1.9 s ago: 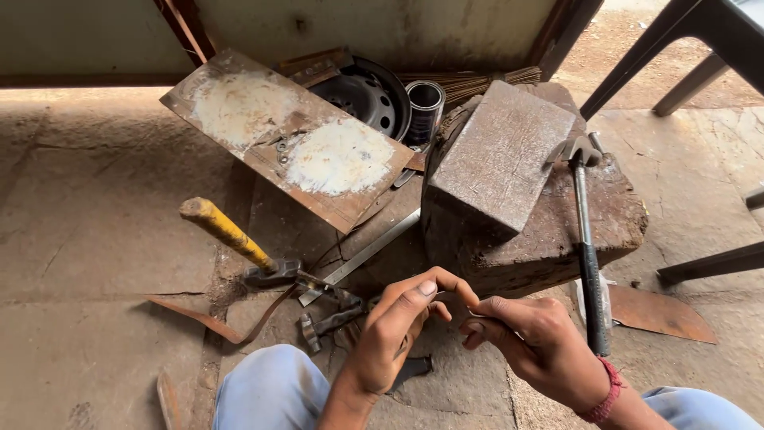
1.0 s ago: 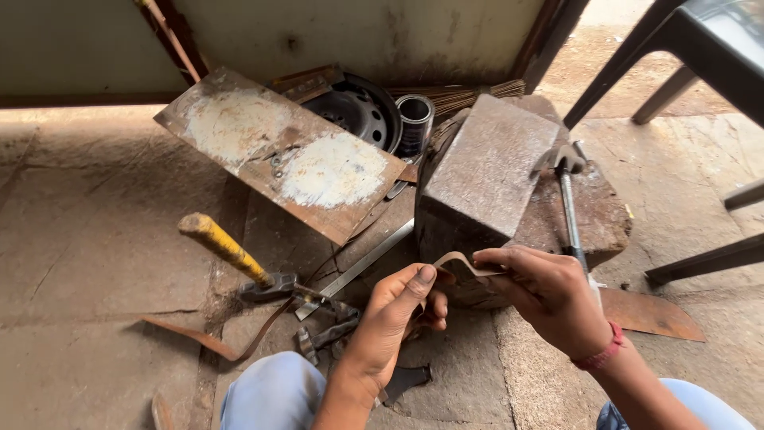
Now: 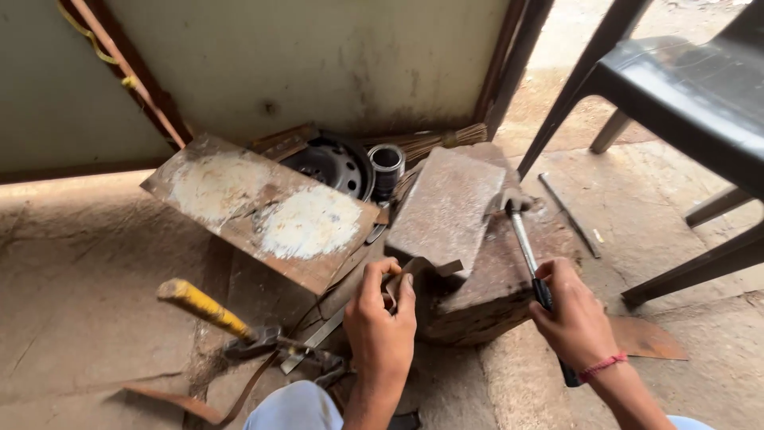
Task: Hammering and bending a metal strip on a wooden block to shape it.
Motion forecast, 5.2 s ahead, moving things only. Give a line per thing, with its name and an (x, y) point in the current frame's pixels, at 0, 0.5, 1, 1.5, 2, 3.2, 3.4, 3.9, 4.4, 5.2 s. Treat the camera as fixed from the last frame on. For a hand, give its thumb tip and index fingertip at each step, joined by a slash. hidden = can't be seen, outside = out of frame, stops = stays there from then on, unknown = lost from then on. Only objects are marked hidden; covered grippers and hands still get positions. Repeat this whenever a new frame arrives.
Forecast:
small bent metal strip: (424, 266) (472, 238) (481, 236) (488, 231) (498, 227) (470, 256) (466, 245) (463, 246) stops
claw hammer with black grip: (534, 272) (577, 266) (588, 261) (587, 259) (543, 337) (538, 328) (523, 322) (552, 332) (501, 341) (529, 332)
left hand: (408, 279)/(399, 272) (442, 226)/(433, 207) (469, 213)/(465, 203) (484, 220)/(493, 210) (498, 220)/(505, 204) (473, 234)/(482, 200) (467, 244)/(482, 205) (460, 244)/(475, 211) stops
right hand: (533, 302)/(545, 274) (550, 285)/(543, 263) (552, 280)/(544, 260) (551, 275)/(547, 253) (508, 350)/(490, 360) (493, 343)/(474, 356) (482, 343)/(464, 356) (510, 361)/(485, 368) (475, 362)/(459, 378) (494, 348)/(474, 368)

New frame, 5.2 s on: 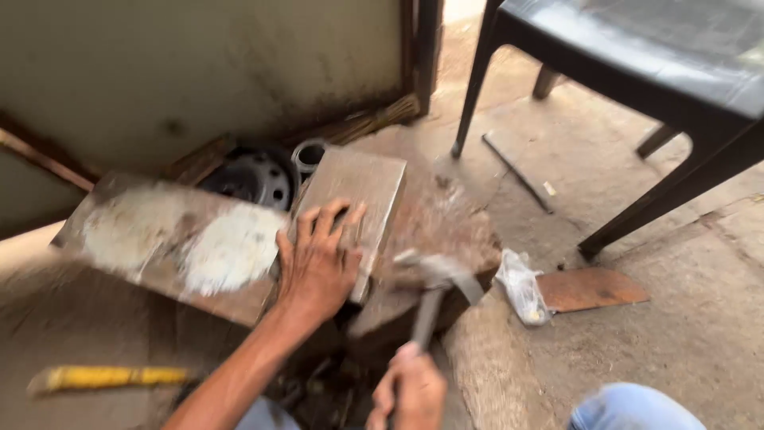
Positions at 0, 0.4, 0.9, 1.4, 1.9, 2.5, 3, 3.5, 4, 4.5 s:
small bent metal strip: (355, 257) (352, 255) (358, 247) (359, 261) (377, 253) (388, 248) (372, 252) (380, 244) (367, 246) (369, 247)
claw hammer with black grip: (419, 339) (426, 341) (456, 339) (440, 342) (459, 361) (450, 360) (498, 331) (525, 305) (463, 341) (447, 334)
rectangular metal anvil block: (346, 219) (346, 217) (330, 234) (330, 232) (336, 241) (336, 241) (331, 245) (341, 236) (331, 237) (329, 240)
left hand: (350, 255)/(353, 210) (350, 255)/(353, 210) (365, 250)/(339, 223) (383, 255)/(320, 206) (364, 187)/(373, 221) (390, 186)/(400, 239) (353, 193)/(374, 225) (339, 192)/(365, 225) (334, 187)/(357, 222) (327, 191)/(350, 227)
right hand: (414, 346)/(397, 371) (409, 351)/(398, 375) (447, 337)/(433, 362) (424, 341)/(424, 363) (441, 358)/(443, 382) (433, 361)/(430, 378) (491, 333)/(475, 354) (500, 320)/(479, 336) (470, 352)/(455, 373) (444, 344)/(436, 371)

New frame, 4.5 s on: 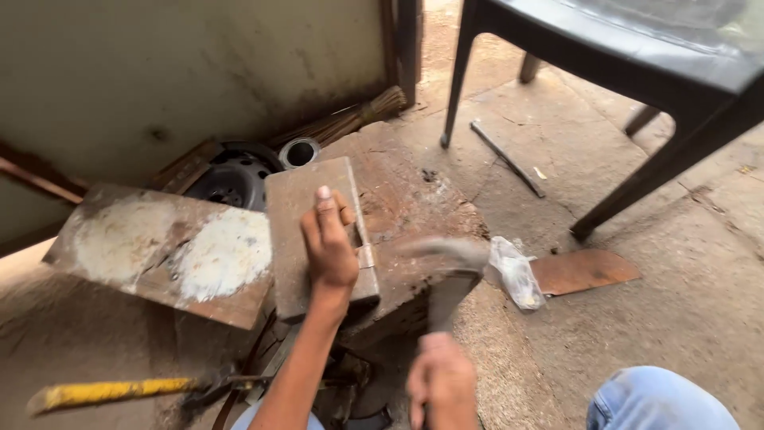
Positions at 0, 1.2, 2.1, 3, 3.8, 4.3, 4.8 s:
small bent metal strip: (358, 246) (359, 241) (355, 242) (322, 229) (346, 281) (326, 260) (317, 266)
claw hammer with black grip: (437, 332) (470, 318) (422, 324) (454, 271) (436, 287) stops
left hand: (314, 191)/(340, 227) (322, 193)/(344, 226) (311, 188)/(333, 222) (264, 192)/(293, 208) (302, 273)/(312, 265) (312, 296)/(298, 264) (346, 317)/(299, 261)
right hand: (435, 342)/(427, 369) (457, 332)/(443, 349) (413, 323)/(413, 338) (438, 272)/(446, 247) (376, 305)/(369, 255) (342, 277)/(346, 271) (320, 302)/(318, 220)

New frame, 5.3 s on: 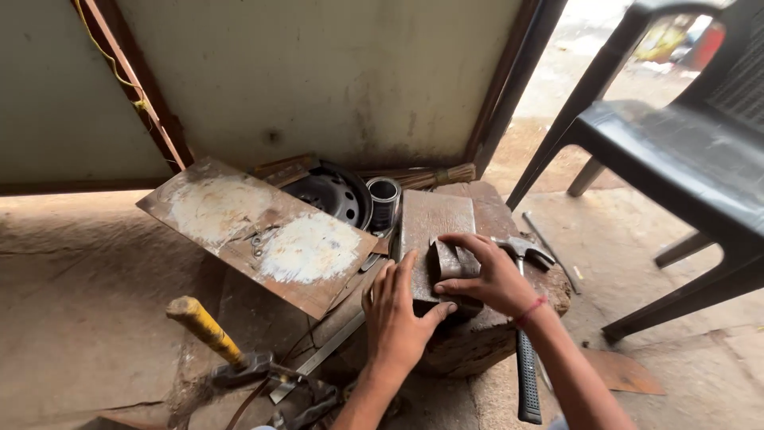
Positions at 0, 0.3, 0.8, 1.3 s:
small bent metal strip: (449, 262) (442, 236) (458, 246) (368, 255)
left hand: (456, 308)/(415, 249) (441, 289)/(376, 229) (481, 339)/(398, 197) (392, 302)/(327, 207)
right hand: (441, 290)/(444, 238) (437, 258)/(435, 228) (462, 285)/(435, 211) (377, 276)/(341, 224)

